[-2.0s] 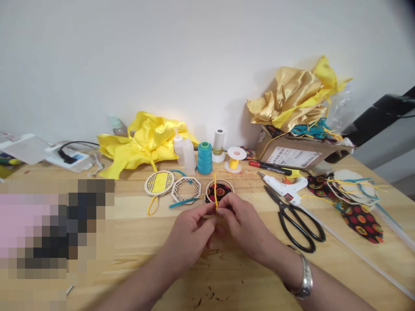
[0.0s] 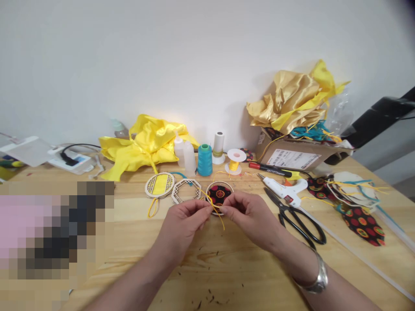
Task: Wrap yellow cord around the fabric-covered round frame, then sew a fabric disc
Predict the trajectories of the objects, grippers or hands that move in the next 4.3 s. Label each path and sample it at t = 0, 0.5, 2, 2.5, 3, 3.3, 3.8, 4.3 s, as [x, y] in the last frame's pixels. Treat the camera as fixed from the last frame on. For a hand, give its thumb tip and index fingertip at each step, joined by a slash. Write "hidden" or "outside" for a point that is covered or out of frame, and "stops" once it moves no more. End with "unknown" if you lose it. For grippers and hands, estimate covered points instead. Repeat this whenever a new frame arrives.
left hand: [213, 207]/[215, 211] [214, 206]/[214, 209] [215, 208]/[216, 215] [216, 210]/[218, 217] [219, 210]/[219, 217] [216, 208]/[216, 211] [219, 223]/[226, 227] [218, 225]/[229, 224]
right hand: [222, 207]/[224, 213] [221, 224]/[214, 223] [222, 193]/[217, 212] [217, 212]/[219, 212] [222, 207]/[227, 214] [225, 203]/[227, 209] [224, 206]/[227, 211] [220, 208]/[224, 212]

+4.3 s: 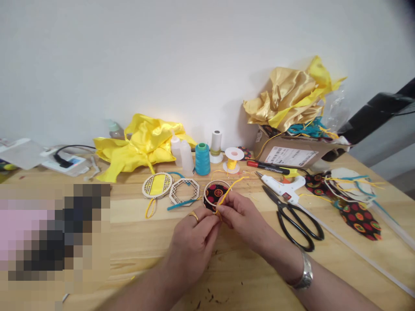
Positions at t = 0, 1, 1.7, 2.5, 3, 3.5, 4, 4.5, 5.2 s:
left hand: [216, 224]/[227, 223] [216, 215]/[224, 213] [220, 219]/[218, 225] [213, 209]/[215, 212] [212, 207]/[211, 207] [212, 206]/[212, 207] [220, 216]/[220, 225] [218, 213]/[218, 220] [217, 211]/[217, 223]
right hand: [218, 207]/[221, 211] [221, 210]/[221, 215] [217, 214]/[223, 216] [223, 205]/[225, 214] [219, 225]/[212, 225] [221, 204]/[220, 214] [218, 203]/[223, 212] [211, 215]/[217, 214] [221, 207]/[220, 213]

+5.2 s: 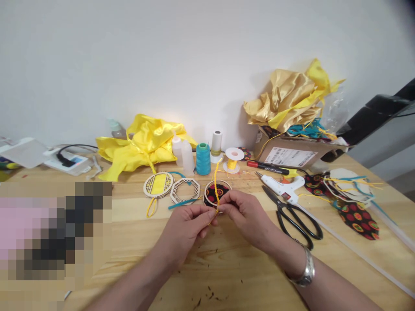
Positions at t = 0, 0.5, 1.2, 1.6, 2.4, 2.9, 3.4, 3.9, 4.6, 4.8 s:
left hand: [218, 209]/[218, 222] [212, 218]/[220, 219] [218, 216]/[217, 202] [218, 213]/[225, 216] [219, 213]/[220, 219] [220, 217]/[227, 206] [218, 213]/[221, 218] [217, 213]/[218, 217] [213, 207]/[214, 212] [212, 204]/[212, 210]

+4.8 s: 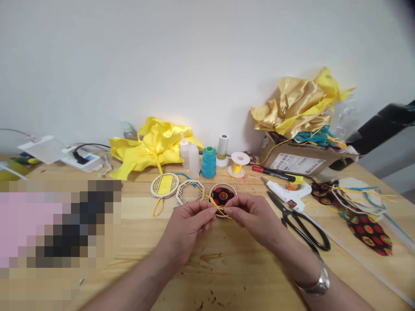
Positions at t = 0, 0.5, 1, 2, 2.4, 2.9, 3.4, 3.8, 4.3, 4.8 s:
left hand: [217, 207]/[217, 213] [217, 207]/[216, 213] [217, 207]/[216, 210] [224, 216]/[229, 222] [224, 215]/[227, 218] [223, 216]/[222, 221] [223, 215]/[221, 218] [220, 221]/[225, 223] [219, 223]/[226, 226] [219, 216]/[222, 225]
right hand: [225, 209]/[225, 213] [222, 224]/[218, 226] [223, 220]/[217, 221] [221, 209]/[227, 214] [220, 210]/[226, 214] [222, 213]/[226, 216] [224, 210]/[230, 216] [224, 210]/[229, 215] stops

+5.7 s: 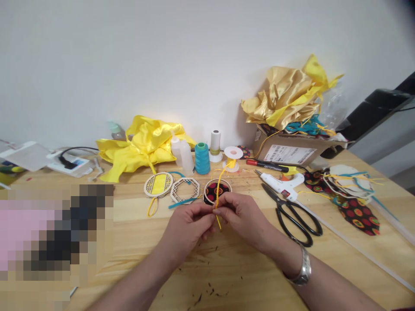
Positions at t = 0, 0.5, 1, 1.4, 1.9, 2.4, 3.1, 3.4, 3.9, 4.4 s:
left hand: [218, 216]/[222, 216] [217, 214]/[221, 214] [220, 216]/[220, 221] [220, 215]/[222, 219] [220, 218]/[221, 224] [214, 207]/[215, 212] [213, 215]/[225, 220] [213, 214]/[223, 218] stops
right hand: [218, 210]/[217, 216] [217, 209]/[220, 213] [217, 213]/[222, 215] [218, 212]/[222, 214] [215, 214]/[221, 213] [219, 211]/[216, 212] [211, 202]/[220, 217] [212, 214]/[213, 214] [219, 215]/[216, 219] [222, 214]/[217, 220]

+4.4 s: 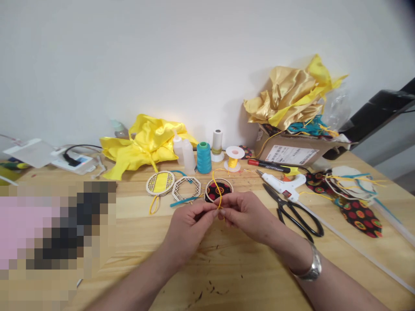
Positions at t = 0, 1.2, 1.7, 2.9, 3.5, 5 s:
left hand: [217, 210]/[225, 210] [212, 202]/[215, 206] [213, 204]/[214, 208] [221, 209]/[221, 220] [219, 209]/[220, 220] [215, 217]/[219, 216]
right hand: [223, 213]/[218, 218] [217, 216]/[214, 220] [216, 222]/[212, 223] [217, 209]/[219, 212] [221, 209]/[221, 215] [221, 202]/[219, 207]

